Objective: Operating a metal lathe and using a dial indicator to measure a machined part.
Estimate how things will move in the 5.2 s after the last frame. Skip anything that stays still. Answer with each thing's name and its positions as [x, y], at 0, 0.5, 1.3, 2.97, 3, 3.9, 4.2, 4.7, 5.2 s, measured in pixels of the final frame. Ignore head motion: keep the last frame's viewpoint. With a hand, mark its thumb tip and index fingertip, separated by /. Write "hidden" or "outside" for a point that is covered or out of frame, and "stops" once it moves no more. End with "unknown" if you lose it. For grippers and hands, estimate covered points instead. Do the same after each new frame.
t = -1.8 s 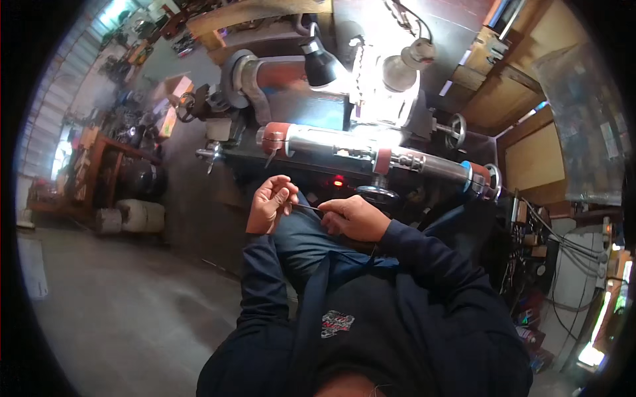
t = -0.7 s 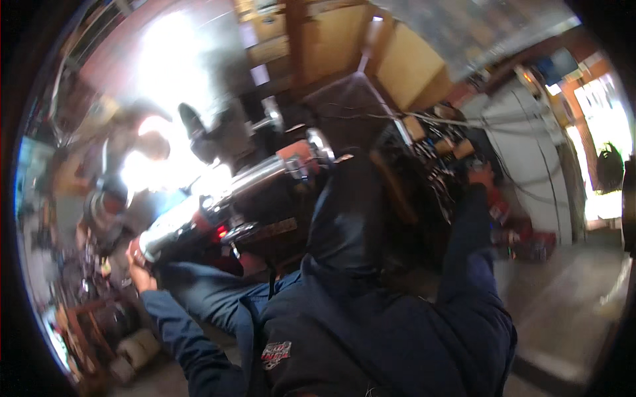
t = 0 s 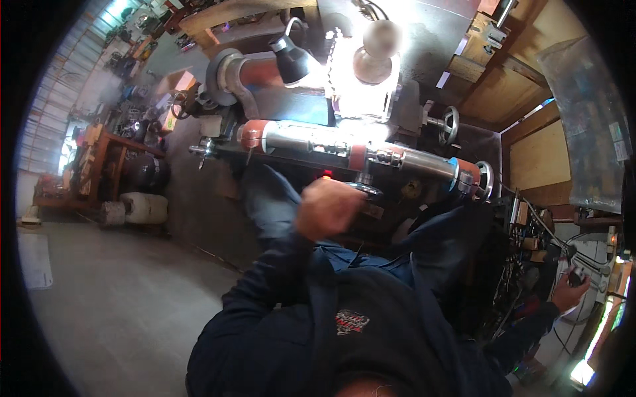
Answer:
dial indicator on red-armed magnetic stand: [575, 277] [387, 143] [327, 110] [324, 109] stops
left hand: [352, 198]/[356, 196] [340, 178]/[329, 156] [278, 136]/[279, 108] [314, 93]/[309, 87] [315, 91]/[310, 85] [278, 137]/[286, 112] [280, 136]/[286, 113] [282, 135]/[281, 116] [300, 96]/[296, 86]
right hand: [574, 267]/[587, 273] [376, 151]/[403, 115] [326, 135]/[349, 127] [314, 127]/[325, 95] [314, 127]/[325, 95] [320, 114]/[334, 89] [320, 108]/[343, 87] [321, 108]/[348, 88] [320, 125]/[346, 125]

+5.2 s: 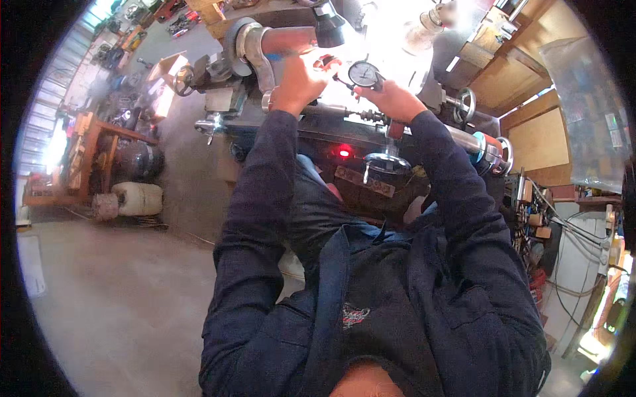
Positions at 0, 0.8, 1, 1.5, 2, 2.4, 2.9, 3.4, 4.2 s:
left hand: [336, 63]/[331, 54] [337, 61]/[341, 52] [339, 60]/[340, 48] [351, 59]/[348, 48] [345, 58]/[347, 50] [346, 63]/[350, 56] [346, 59]/[354, 53] [339, 65]/[345, 55] [319, 109]/[316, 90]
right hand: [355, 94]/[375, 97] [356, 89]/[361, 96] [357, 92]/[365, 98] [357, 89]/[367, 95] [356, 91]/[360, 95] [355, 92]/[360, 96] [355, 92]/[361, 97] [352, 92]/[359, 96] [351, 75]/[354, 79]

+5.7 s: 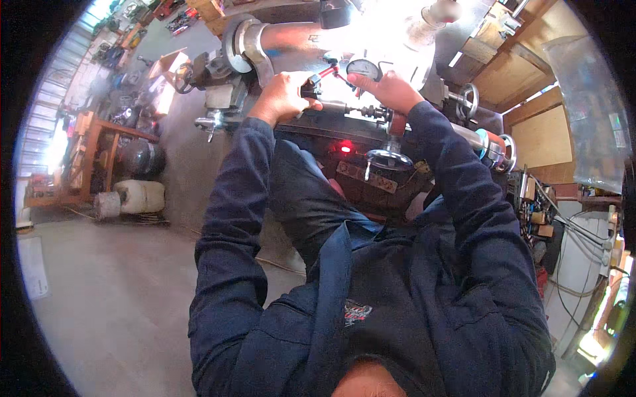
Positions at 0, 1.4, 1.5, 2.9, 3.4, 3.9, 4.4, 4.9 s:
thin metal hex key: hidden [536, 162] [536, 156] hidden [525, 166] [389, 152] [284, 155] [275, 155]
left hand: [320, 105]/[314, 82] [319, 103]/[307, 80] [318, 103]/[307, 79] [317, 103]/[307, 80] [255, 90]/[271, 87] [266, 82]/[283, 86] [277, 84]/[280, 104] [274, 83]/[279, 104]
right hand: [349, 82]/[364, 93] [520, 160]/[516, 158] [522, 152]/[519, 151] [505, 161]/[501, 160] [516, 158]/[504, 154] [272, 130]/[277, 134] [277, 137]/[275, 143] [272, 136]/[269, 143]

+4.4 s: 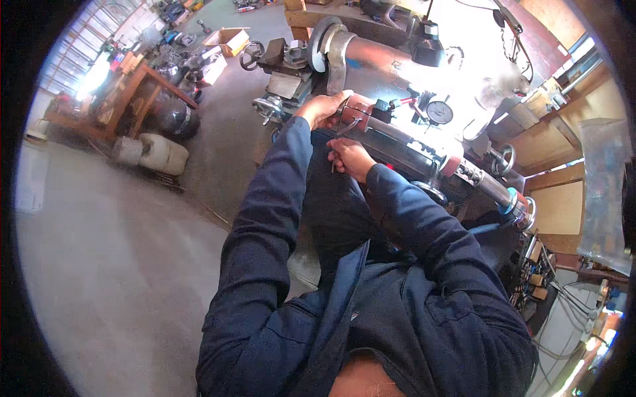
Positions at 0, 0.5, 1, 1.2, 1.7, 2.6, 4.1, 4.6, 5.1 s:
thin metal hex key: [334, 161] [327, 158] [324, 152] [321, 151] [320, 149] [318, 152] [327, 142] [325, 136] [325, 145]
left hand: [350, 93]/[345, 113] [347, 92]/[344, 113] [344, 93]/[342, 112] [344, 94]/[342, 112] [344, 92]/[342, 113] [346, 92]/[350, 105] [342, 105]/[348, 91] [343, 98]/[356, 99] [327, 119]/[331, 118]
right hand: [334, 142]/[328, 148] [330, 140]/[324, 145] [328, 136]/[324, 137] [329, 135]/[324, 136] [329, 132]/[325, 134] [323, 139]/[316, 145] [324, 148]/[347, 99] [323, 139]/[343, 114] [351, 184]/[342, 164]

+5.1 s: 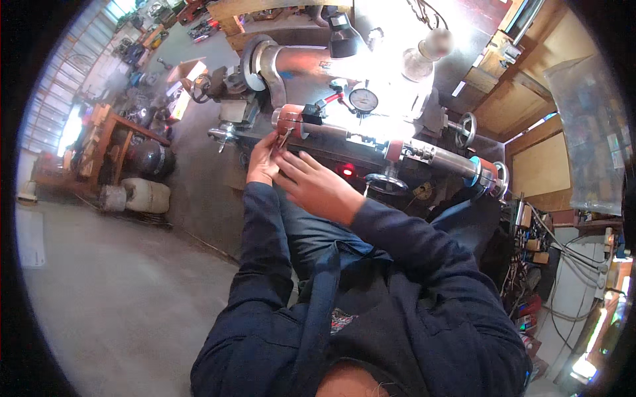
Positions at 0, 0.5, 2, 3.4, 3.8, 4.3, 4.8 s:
thin metal hex key: [277, 159] [281, 173] [280, 184] [407, 195] [520, 294] hidden hidden
left hand: [274, 133]/[278, 132] [261, 140]/[264, 140] [257, 149]/[258, 148] [385, 164]/[388, 166] [351, 130]/[357, 130] [350, 131]/[361, 130] [359, 139]/[360, 135]
right hand: [294, 192]/[281, 176] [503, 189]/[502, 184] [511, 191]/[508, 194] [421, 214]/[415, 215] [515, 295]/[518, 294] [503, 305]/[505, 303] [540, 288]/[543, 289]

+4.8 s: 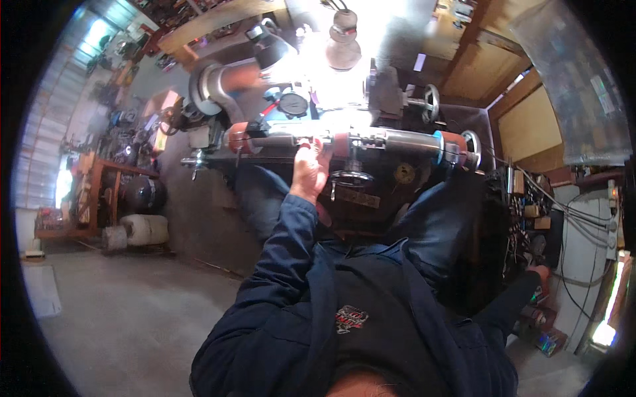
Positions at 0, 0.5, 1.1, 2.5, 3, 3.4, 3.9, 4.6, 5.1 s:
driver tool with blue-black handle: [537, 290] [379, 141] [295, 147] [500, 152] [503, 162] [505, 169] [505, 168] [504, 168] [510, 158]
left hand: [313, 140]/[313, 135] [327, 139]/[320, 133] [323, 140]/[325, 131] [311, 142]/[316, 143] [316, 142]/[315, 143] [313, 143]/[315, 140] [313, 143]/[313, 135] [312, 142]/[314, 138] [320, 142]/[321, 137]
right hand: [547, 255]/[551, 255] [378, 149]/[380, 127] [302, 154]/[290, 135] [493, 144]/[490, 143] [475, 155]/[472, 154] [483, 172]/[483, 178] [495, 143]/[490, 144] [483, 167]/[483, 177] [516, 148]/[531, 136]

